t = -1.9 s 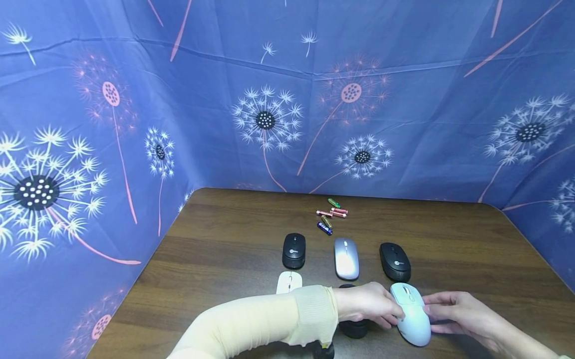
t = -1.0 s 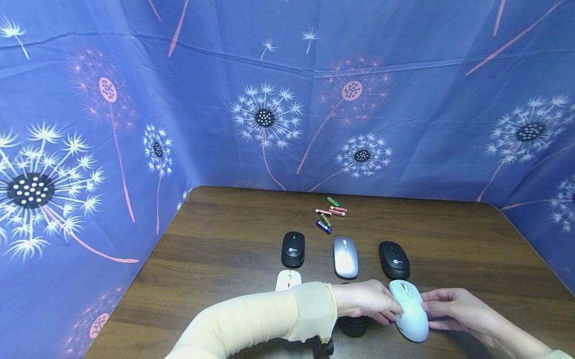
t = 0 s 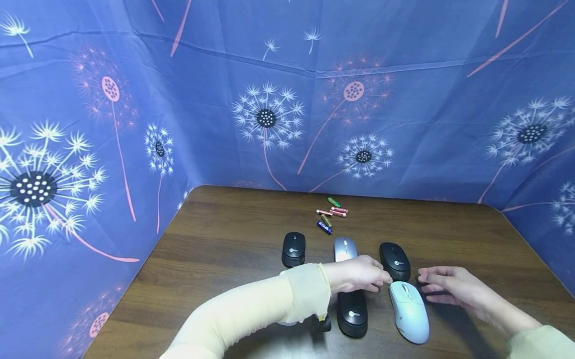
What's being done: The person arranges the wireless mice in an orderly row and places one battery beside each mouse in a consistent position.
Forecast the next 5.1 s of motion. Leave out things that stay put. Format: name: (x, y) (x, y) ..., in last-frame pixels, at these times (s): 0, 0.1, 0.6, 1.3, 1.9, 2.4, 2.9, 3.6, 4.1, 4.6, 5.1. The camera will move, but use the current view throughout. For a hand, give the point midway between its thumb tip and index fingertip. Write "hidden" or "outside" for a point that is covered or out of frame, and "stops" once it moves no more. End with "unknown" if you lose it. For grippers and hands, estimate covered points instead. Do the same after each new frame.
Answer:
blue battery: (324, 227) (324, 227) (324, 227) (324, 227) (324, 227) (324, 227) (322, 227) (321, 220) (315, 213) (302, 210) (290, 215)
left hand: (396, 280) (391, 268) (357, 230) (330, 216) (328, 218) (328, 220) (327, 221) (320, 217) (313, 211) (302, 210) (291, 220)
right hand: (431, 279) (430, 269) (401, 239) (359, 221) (345, 224) (344, 224) (343, 224) (341, 216) (335, 210) (317, 206) (300, 209)

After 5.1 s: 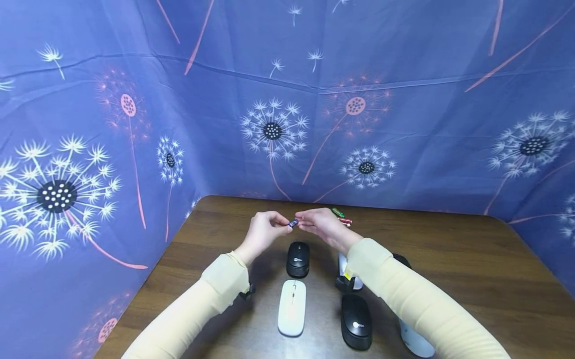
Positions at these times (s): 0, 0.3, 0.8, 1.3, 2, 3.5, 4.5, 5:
blue battery: (294, 223) (289, 229) (280, 242) (278, 249) stops
left hand: (295, 228) (291, 235) (283, 249) (281, 256) (282, 261) (282, 261) (296, 230) (314, 216)
right hand: (304, 217) (297, 224) (287, 237) (282, 243) (283, 246) (287, 241) (331, 227) (349, 231)

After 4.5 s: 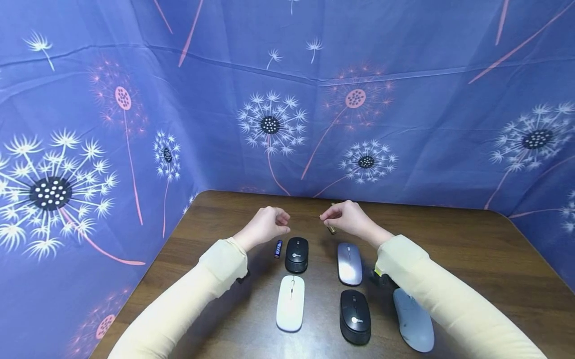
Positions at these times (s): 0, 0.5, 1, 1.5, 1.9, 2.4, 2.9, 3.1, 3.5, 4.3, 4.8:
left hand: (294, 226) (313, 211) (325, 212) (332, 216) (332, 218) (332, 219) (329, 219) (329, 220) (331, 222) (332, 225) (334, 235)
right hand: (329, 223) (348, 226) (352, 226) (346, 227) (343, 227) (342, 227) (340, 228) (341, 227) (345, 224) (344, 219) (338, 223)

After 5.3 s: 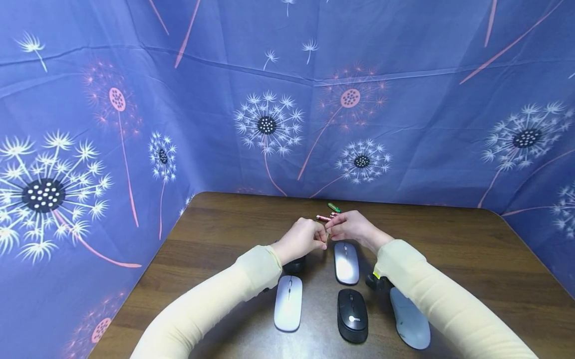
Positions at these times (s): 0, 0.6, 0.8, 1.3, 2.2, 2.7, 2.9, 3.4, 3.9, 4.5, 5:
gold battery: (328, 237) (328, 250) (327, 252) (326, 256) stops
left hand: (332, 247) (331, 261) (331, 263) (331, 267) (330, 267) (329, 267) (329, 267) (328, 267) (324, 254) (320, 222) (318, 211)
right hand: (334, 231) (333, 241) (332, 243) (330, 245) (333, 248) (332, 247) (332, 247) (332, 244) (337, 238) (352, 226) (357, 216)

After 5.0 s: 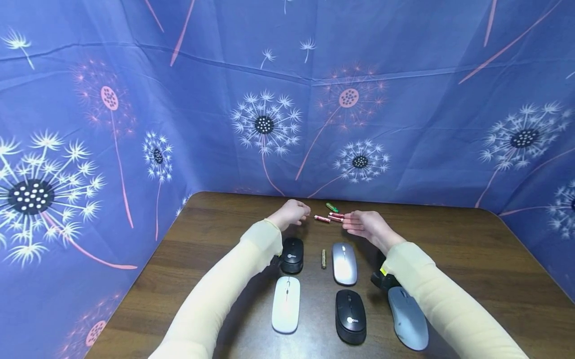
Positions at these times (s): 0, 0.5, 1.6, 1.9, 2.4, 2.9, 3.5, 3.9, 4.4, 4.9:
red battery: (322, 218) (322, 218) (322, 219) (322, 220) (323, 215) (326, 210) (335, 209) (344, 214) (358, 223) (372, 236)
left hand: (316, 212) (317, 214) (320, 215) (320, 215) (319, 213) (323, 212) (332, 209) (341, 214) (357, 228) (376, 244)
right hand: (355, 217) (346, 217) (342, 216) (342, 216) (340, 214) (341, 210) (349, 207) (356, 208) (368, 216) (376, 228)

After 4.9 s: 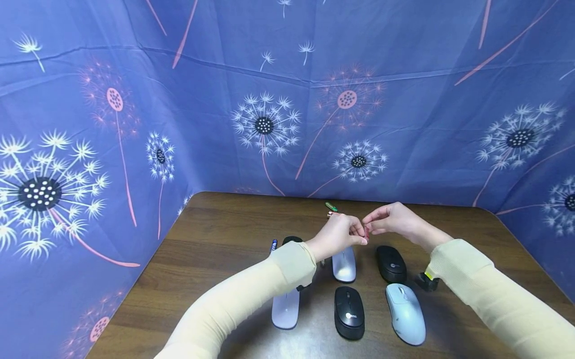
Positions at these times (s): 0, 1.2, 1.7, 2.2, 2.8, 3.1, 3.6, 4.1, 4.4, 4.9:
red battery: (366, 233) (373, 255) (373, 260) stops
left hand: (372, 242) (378, 267) (377, 270) (376, 271) (376, 271) (376, 271) (371, 269) (367, 255) (353, 236) (335, 217)
right hand: (373, 226) (376, 248) (375, 249) (375, 252) (375, 253) (375, 253) (375, 250) (371, 242) (370, 236) (369, 222)

